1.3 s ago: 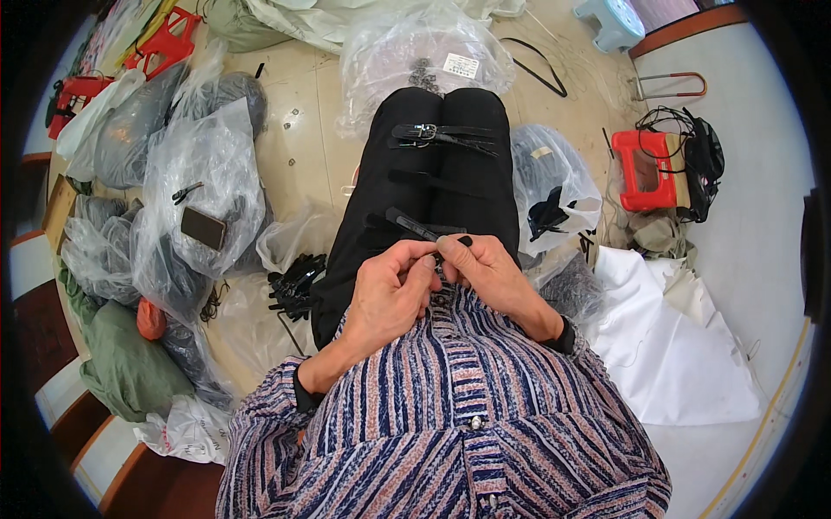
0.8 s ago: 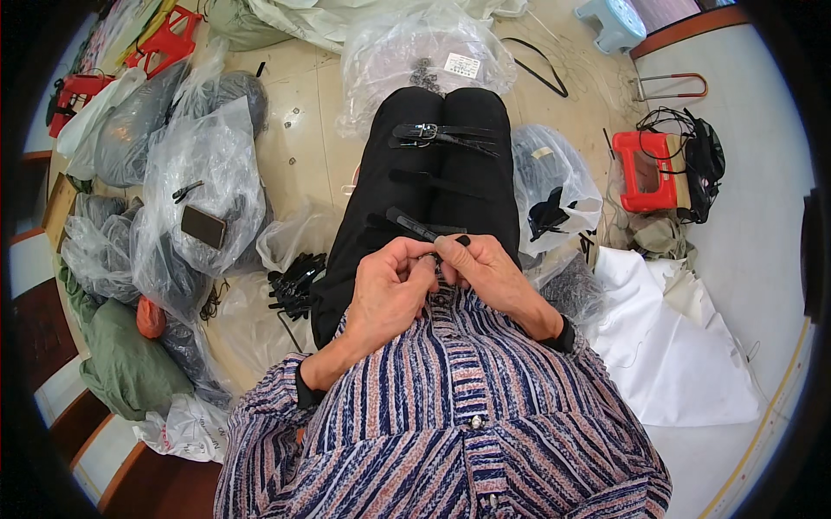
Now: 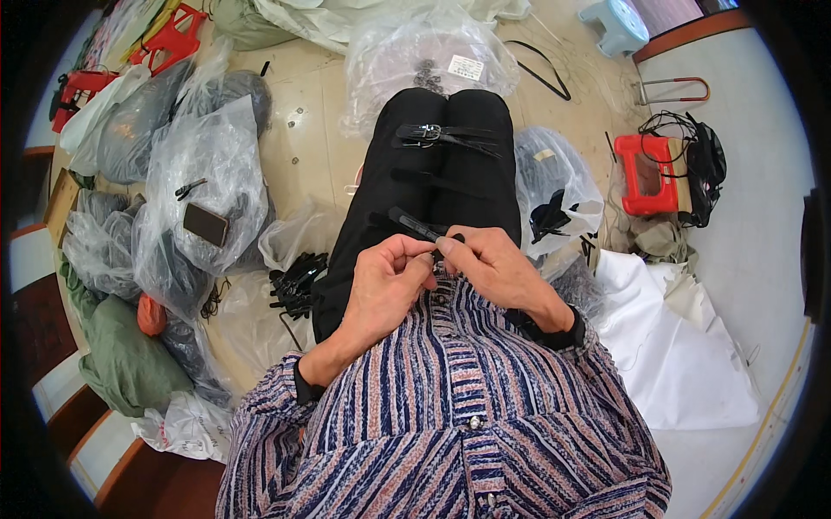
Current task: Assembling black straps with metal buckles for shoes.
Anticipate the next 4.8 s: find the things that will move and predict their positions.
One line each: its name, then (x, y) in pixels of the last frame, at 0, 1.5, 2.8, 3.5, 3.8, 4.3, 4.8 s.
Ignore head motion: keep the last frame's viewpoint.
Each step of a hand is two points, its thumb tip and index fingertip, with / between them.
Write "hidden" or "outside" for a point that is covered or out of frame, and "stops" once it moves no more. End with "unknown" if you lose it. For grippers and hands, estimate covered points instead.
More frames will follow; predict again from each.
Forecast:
black strap with metal buckle: (436, 257) (434, 283) (448, 278) (436, 281) (422, 271) (423, 261) (428, 266)
left hand: (429, 254)/(435, 252) (430, 281)/(435, 268) (426, 290)/(428, 240) (440, 296)/(446, 269) (436, 286)/(440, 260) (438, 271)/(439, 251) (440, 279)/(440, 254)
right hand: (448, 243)/(454, 264) (445, 290)/(456, 266) (466, 280)/(460, 275) (449, 292)/(446, 289) (444, 279)/(437, 282) (446, 254)/(432, 256) (455, 261)/(457, 242)

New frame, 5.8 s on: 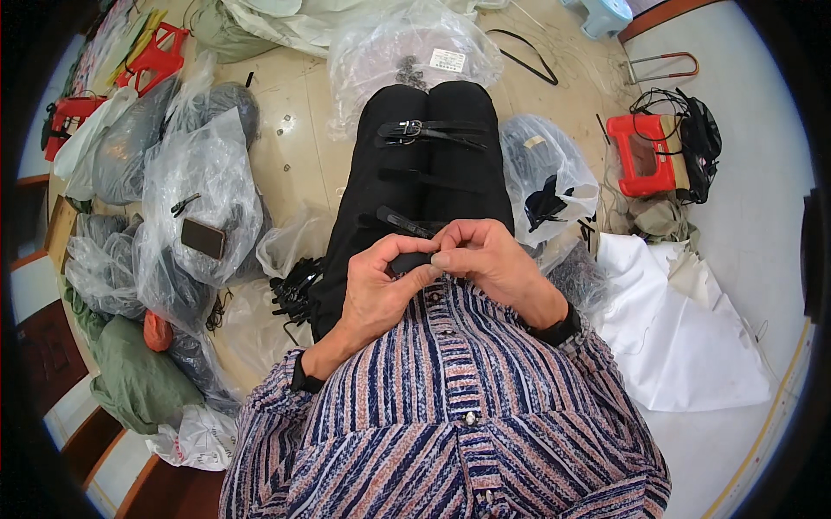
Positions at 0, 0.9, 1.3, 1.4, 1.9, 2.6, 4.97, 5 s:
black strap with metal buckle: (415, 261) (418, 272) (424, 254) (422, 256) (436, 246) (414, 202) hidden hidden
left hand: (437, 269)/(432, 247) (435, 286)/(438, 263) (427, 277)/(429, 240) (425, 270)/(428, 240) (419, 261)/(422, 244) (399, 201)/(396, 197) (300, 297)/(291, 285) (298, 304)/(291, 293)
right hand: (440, 258)/(438, 251) (438, 276)/(437, 267) (433, 255)/(441, 251) (437, 248)/(443, 250) (440, 255)/(440, 245) (438, 216)/(437, 203) (501, 160)/(503, 154) (493, 162)/(494, 157)

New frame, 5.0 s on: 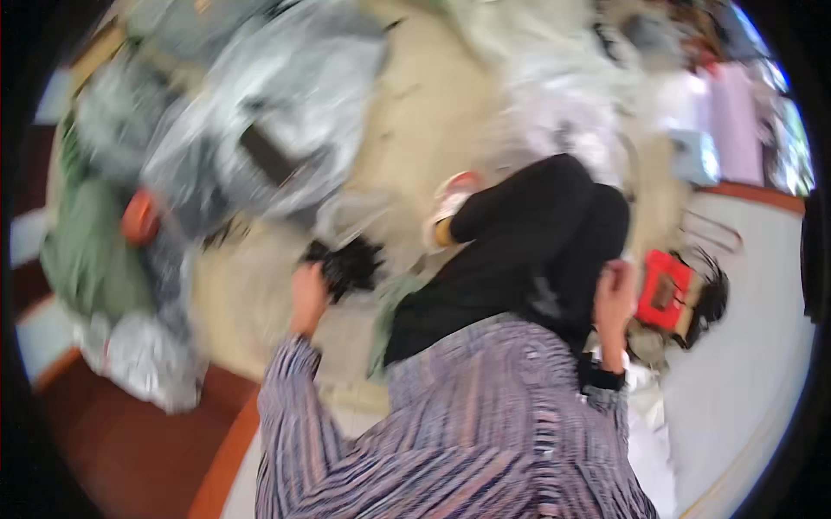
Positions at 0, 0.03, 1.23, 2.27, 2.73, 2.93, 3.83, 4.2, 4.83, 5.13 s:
bunch of plain black straps: hidden hidden (572, 290) (538, 288) stops
handful of metal buckles: (565, 135) (565, 135) (565, 135) (563, 137) (551, 131) (551, 131) (549, 118) (555, 97) (534, 238) (519, 266)
left hand: (337, 271)/(334, 254) (331, 276)/(329, 263) (489, 239)/(499, 222) (558, 156)/(565, 136) (553, 156)/(555, 146) (552, 153)/(555, 146) (553, 108)/(555, 111) (560, 76)/(568, 83) (553, 214)/(561, 211) (541, 242)/(547, 239)
right hand: (619, 269)/(621, 265) (612, 267)/(614, 263) (586, 281)/(584, 281) (591, 280)/(595, 274) (600, 277)/(601, 272) (601, 278)/(603, 272) (606, 274)/(607, 271) (607, 275)/(608, 270) (591, 285)/(586, 279) (559, 291)/(562, 280)

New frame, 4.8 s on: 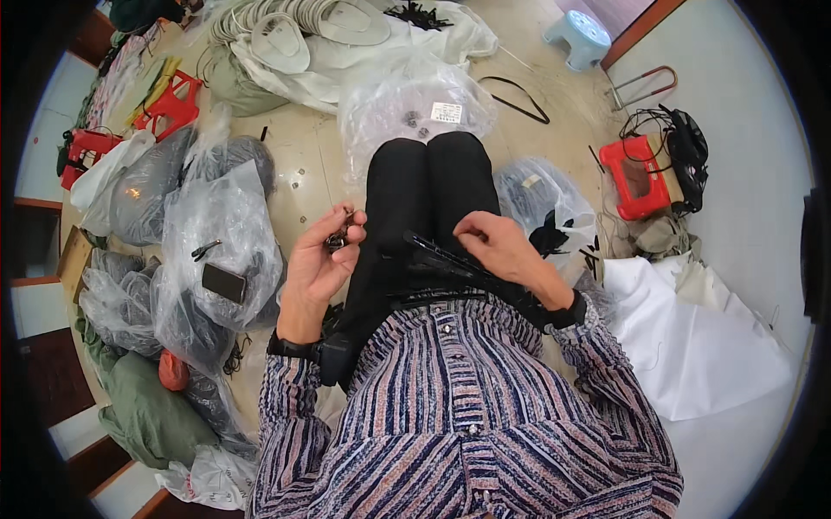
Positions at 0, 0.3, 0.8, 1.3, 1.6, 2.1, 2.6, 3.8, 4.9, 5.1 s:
handful of metal buckles: (338, 237) (347, 263) (376, 259) (377, 261) (373, 263) (372, 279) (374, 280) (394, 331) (403, 341) (405, 342)
black strap: (435, 250) (431, 244) (431, 249) (428, 259) (426, 262) (419, 278) (414, 283) (427, 331) (431, 338) (430, 340)
left hand: (338, 211)/(349, 204) (353, 236)/(362, 229) (402, 258)/(405, 239) (401, 262)/(406, 245) (401, 269)/(405, 248) (408, 290)/(409, 267) (412, 291)/(409, 270) (434, 346)/(436, 323) (442, 353)/(444, 332) (443, 353)/(445, 334)
right hand: (465, 234)/(464, 231) (449, 258)/(449, 247) (454, 261)/(449, 250) (450, 270)/(434, 254) (443, 271)/(430, 254) (434, 285)/(419, 256) (433, 296)/(431, 292) (448, 337)/(454, 347) (450, 341)/(453, 358) (448, 343)/(453, 360)

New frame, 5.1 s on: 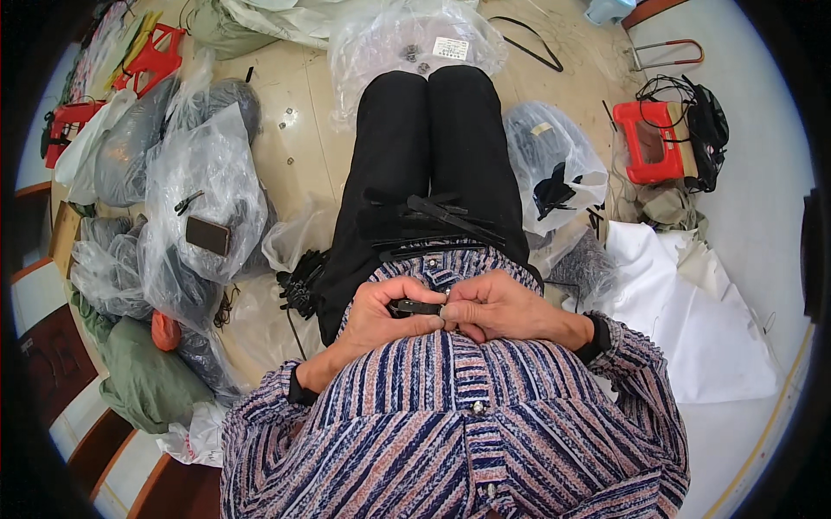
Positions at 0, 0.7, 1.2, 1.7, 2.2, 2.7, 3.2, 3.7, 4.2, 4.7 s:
handful of metal buckles: (396, 308) (401, 264) (399, 267) (394, 259) (386, 257) (388, 256) (392, 264) (407, 280) (383, 264) (400, 283)
black strap: (425, 308) (425, 261) (445, 250) (442, 242) (437, 249) (437, 249) (438, 258) (435, 270) (431, 263) (429, 292)
left hand: (438, 322)/(441, 300) (438, 270)/(432, 256) (435, 267)/(431, 256) (430, 257)/(433, 237) (419, 250)/(429, 241) (425, 251)/(429, 243) (425, 256)/(426, 250) (428, 269)/(428, 256) (419, 265)/(425, 253) (433, 285)/(438, 273)
right hand: (445, 313)/(450, 330) (421, 277)/(443, 258) (438, 254)/(443, 265) (452, 223)/(460, 266) (446, 226)/(457, 269) (443, 230)/(453, 266) (440, 250)/(442, 265) (438, 286)/(443, 275) (452, 268)/(461, 252) (437, 296)/(445, 291)

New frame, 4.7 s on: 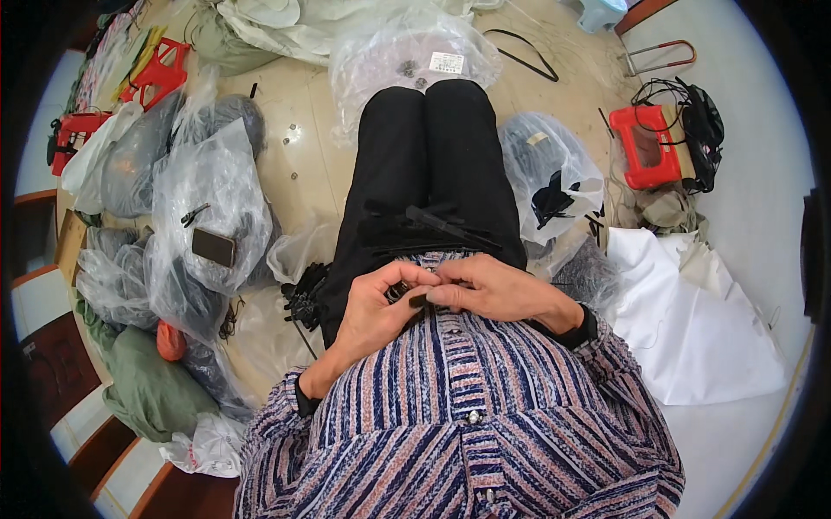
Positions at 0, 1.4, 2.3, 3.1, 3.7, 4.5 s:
handful of metal buckles: (396, 291) (389, 276) (389, 272) (398, 280) (398, 291) (388, 286)
black strap: (425, 298) (433, 264) (434, 260) (432, 271) (434, 287) (432, 283)
left hand: (428, 292)/(433, 281) (420, 270)/(428, 255) (424, 262)/(428, 257) (420, 274)/(419, 266) (426, 293)/(431, 280) (422, 283)/(430, 270)
right hand: (431, 302)/(440, 298) (428, 273)/(444, 264) (444, 244)/(458, 279) (435, 282)/(439, 276) (445, 303)/(445, 295) (447, 289)/(455, 271)

